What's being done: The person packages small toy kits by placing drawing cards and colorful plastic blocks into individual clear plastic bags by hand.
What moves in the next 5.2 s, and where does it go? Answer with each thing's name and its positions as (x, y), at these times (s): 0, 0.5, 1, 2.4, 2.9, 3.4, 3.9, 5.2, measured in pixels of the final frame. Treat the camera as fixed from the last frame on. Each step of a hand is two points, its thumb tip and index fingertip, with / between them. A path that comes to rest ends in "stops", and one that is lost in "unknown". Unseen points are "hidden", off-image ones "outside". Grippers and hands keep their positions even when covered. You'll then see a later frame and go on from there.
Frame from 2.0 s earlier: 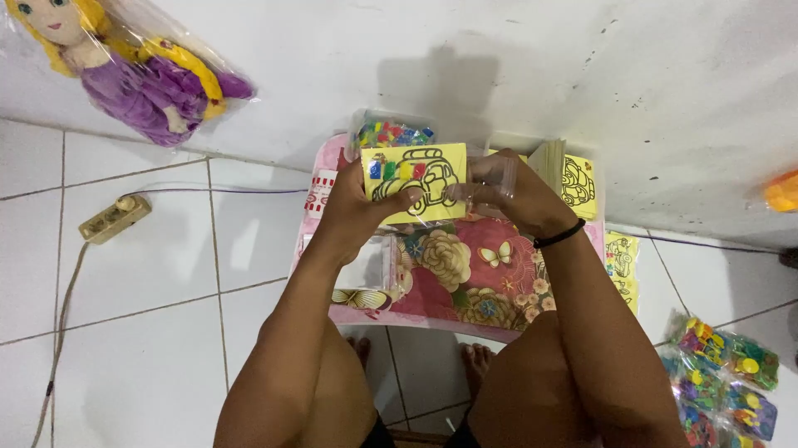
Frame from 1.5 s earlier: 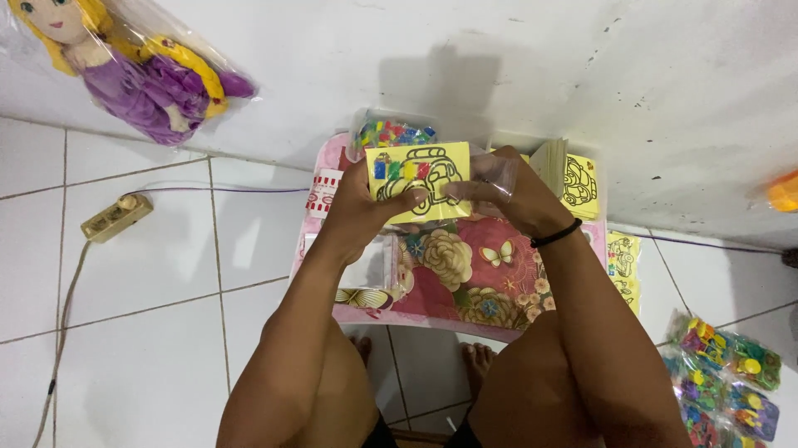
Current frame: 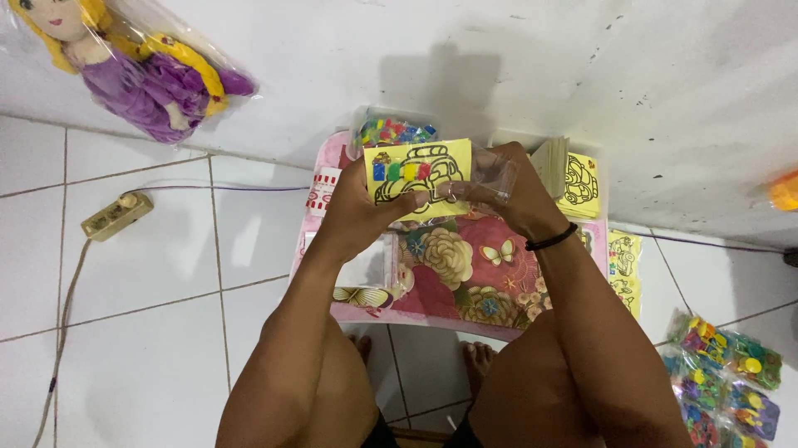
clear bag with yellow car card and blocks: (421, 180) (410, 165) (392, 145) (424, 191) (430, 187) (425, 182) (429, 186) (438, 197)
left hand: (419, 201)/(409, 166) (414, 180)/(396, 150) (395, 159)/(374, 141) (386, 158)/(370, 129) (396, 160)/(388, 135) (390, 158)/(397, 147) (395, 162)/(398, 153) (400, 162)/(397, 143)
right hand: (446, 193)/(455, 195) (546, 108)/(471, 144) (509, 123)/(477, 131) (463, 169)/(474, 111) (470, 160)/(467, 130) (457, 163)/(455, 150) (460, 158)/(456, 162) (466, 157)/(463, 158)

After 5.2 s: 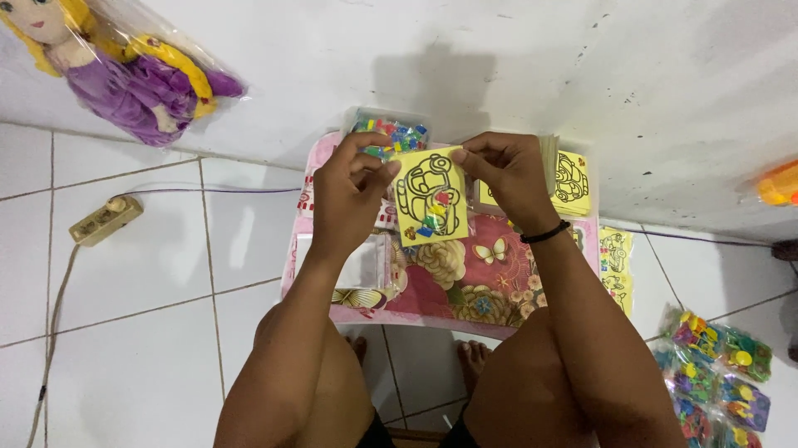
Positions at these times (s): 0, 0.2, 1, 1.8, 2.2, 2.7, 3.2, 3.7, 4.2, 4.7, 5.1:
clear bag with yellow car card and blocks: (430, 195) (422, 183) (424, 170) (443, 163) (578, 200) (695, 293) (594, 340) (594, 340) (596, 335) (625, 332) (625, 332)
left hand: (391, 161)/(387, 142) (380, 153)/(376, 138) (392, 155)/(378, 133) (409, 156)/(392, 137) (521, 202)/(517, 180) (651, 291)/(647, 284) (661, 314)/(658, 310) (669, 310)/(657, 308) (658, 307)/(650, 305) (642, 306)/(636, 302) (552, 273)/(568, 260)
right hand: (457, 155)/(455, 156) (453, 164)/(450, 163) (456, 155)/(453, 157) (479, 152)/(477, 149) (614, 199)/(616, 201) (724, 304)/(726, 307) (617, 340)/(620, 343) (614, 345)/(629, 338) (596, 345)/(598, 327) (642, 305)/(636, 298) (601, 261)/(590, 245)

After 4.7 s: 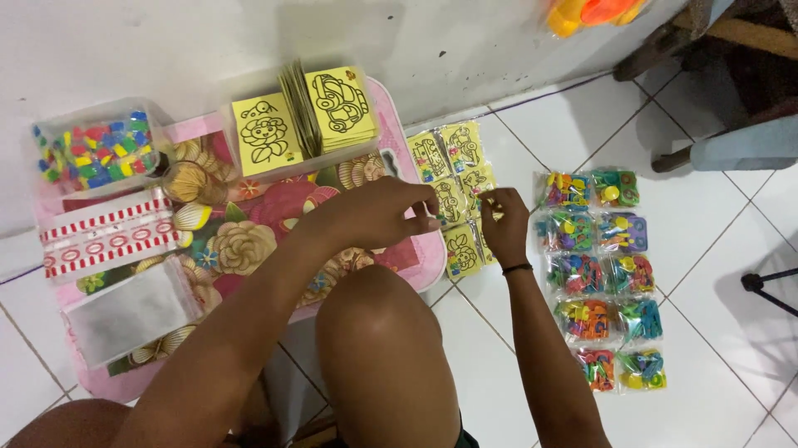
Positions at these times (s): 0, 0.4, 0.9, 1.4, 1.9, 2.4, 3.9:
clear plastic bag: (132, 312) (132, 312) (132, 312) (132, 312) (132, 312) (149, 317) outside
left hand: (424, 225)/(427, 220) (296, 242)/(324, 213) (151, 244)/(186, 229) (138, 265)/(166, 243) (125, 263)/(156, 254) (125, 259)/(154, 249) (66, 205)/(96, 180)
right hand: (487, 201)/(478, 197) (357, 199)/(348, 185) (215, 250)/(246, 237) (233, 261)/(231, 241) (212, 275)/(208, 258) (192, 261)/(187, 245) (114, 184)/(116, 197)

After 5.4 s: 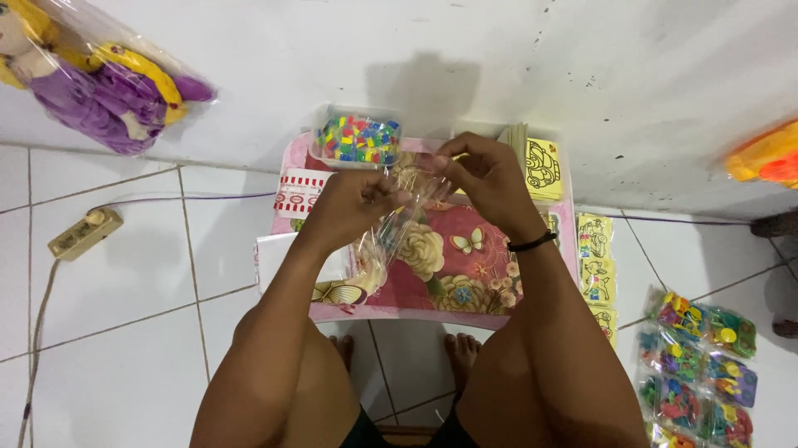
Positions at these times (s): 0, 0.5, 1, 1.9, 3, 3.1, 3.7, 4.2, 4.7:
clear plastic bag: (401, 214) (410, 201) (415, 185) (411, 198) (402, 209) (405, 206) (401, 209) (389, 210) (387, 195)
left hand: (403, 199)/(398, 202) (404, 207)/(401, 207) (388, 208)/(395, 189) (388, 206)/(393, 188) (396, 202)/(382, 193) (394, 203)/(379, 193) (400, 210)/(395, 198) (376, 208)/(373, 197) (375, 209)/(369, 194)
right hand: (438, 163)/(439, 160) (444, 154)/(441, 162) (451, 145)/(453, 154) (441, 157)/(435, 157) (446, 165)/(438, 180) (450, 161)/(442, 179) (439, 182)/(426, 194) (481, 192)/(473, 169) (484, 175)/(472, 171)

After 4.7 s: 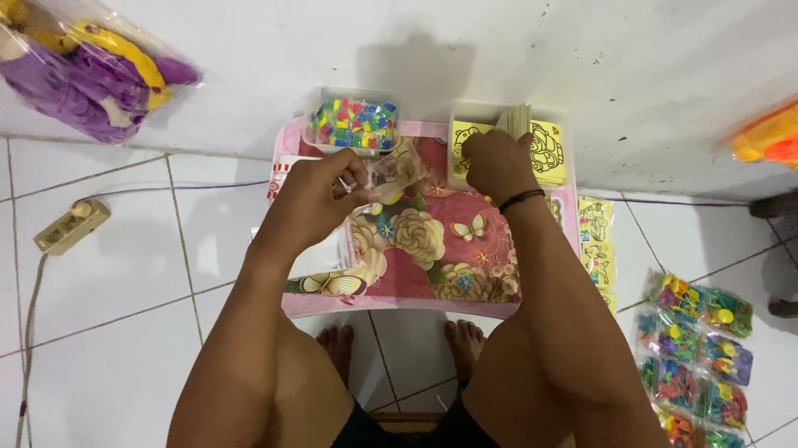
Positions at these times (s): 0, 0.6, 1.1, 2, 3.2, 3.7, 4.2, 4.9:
clear plastic bag: (387, 189) (392, 178) (396, 185) (392, 200) (390, 203) (387, 205) (378, 213) (388, 201)
yellow smiling flower card: (468, 147) (465, 123) (476, 118) (456, 137) (441, 138) (433, 135) (428, 138) (403, 155)
left hand: (371, 201)/(365, 185) (378, 199)/(373, 186) (379, 198)/(375, 189) (378, 191)/(369, 181) (372, 191)/(371, 188) (381, 202)/(383, 195) (370, 191)/(371, 189) (374, 185)/(375, 184)
right hand: (481, 162)/(470, 159) (518, 145)/(502, 106) (505, 137)/(511, 113) (485, 148)/(488, 125) (473, 151)/(478, 134) stops

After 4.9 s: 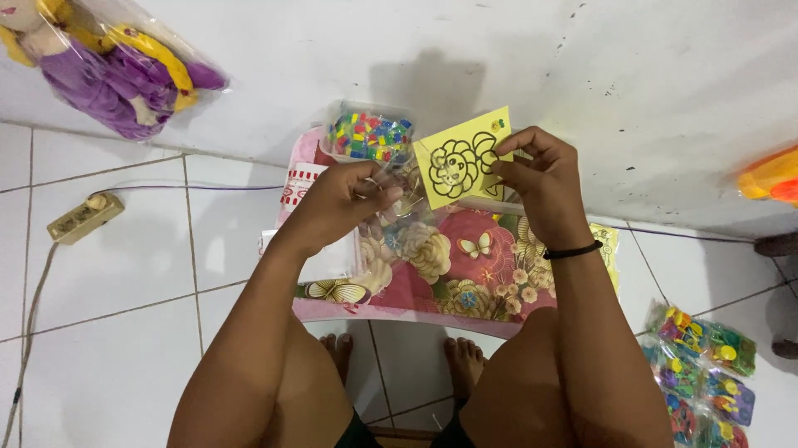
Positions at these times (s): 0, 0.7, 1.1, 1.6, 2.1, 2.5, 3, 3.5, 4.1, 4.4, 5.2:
clear plastic bag: (405, 209) (414, 210) (417, 208) (409, 214) (409, 210) (415, 203) (385, 174) (356, 151) (324, 139) (317, 132) (348, 161)
yellow smiling flower card: (463, 158) (434, 182) (426, 199) (407, 219) (404, 217) (410, 207) (378, 184) (347, 168) (318, 160) (309, 153) (338, 174)
left hand: (393, 192)/(394, 192) (407, 198)/(411, 192) (407, 193)/(408, 195) (409, 185)/(408, 193) (411, 177)/(407, 189) (412, 205)/(411, 179) (367, 195)/(365, 173) (339, 173)/(333, 160) (311, 170)/(305, 157) (300, 160)/(299, 147) (323, 185)/(326, 165)
right hand: (494, 166)/(498, 152) (467, 180)/(480, 146) (463, 175)/(465, 162) (464, 171)/(444, 186) (437, 210)/(440, 188) (448, 188)/(450, 182) (479, 145)/(475, 155) (444, 238)/(437, 228) (411, 163)/(403, 151) (386, 142)/(385, 142) (420, 138)/(414, 136)

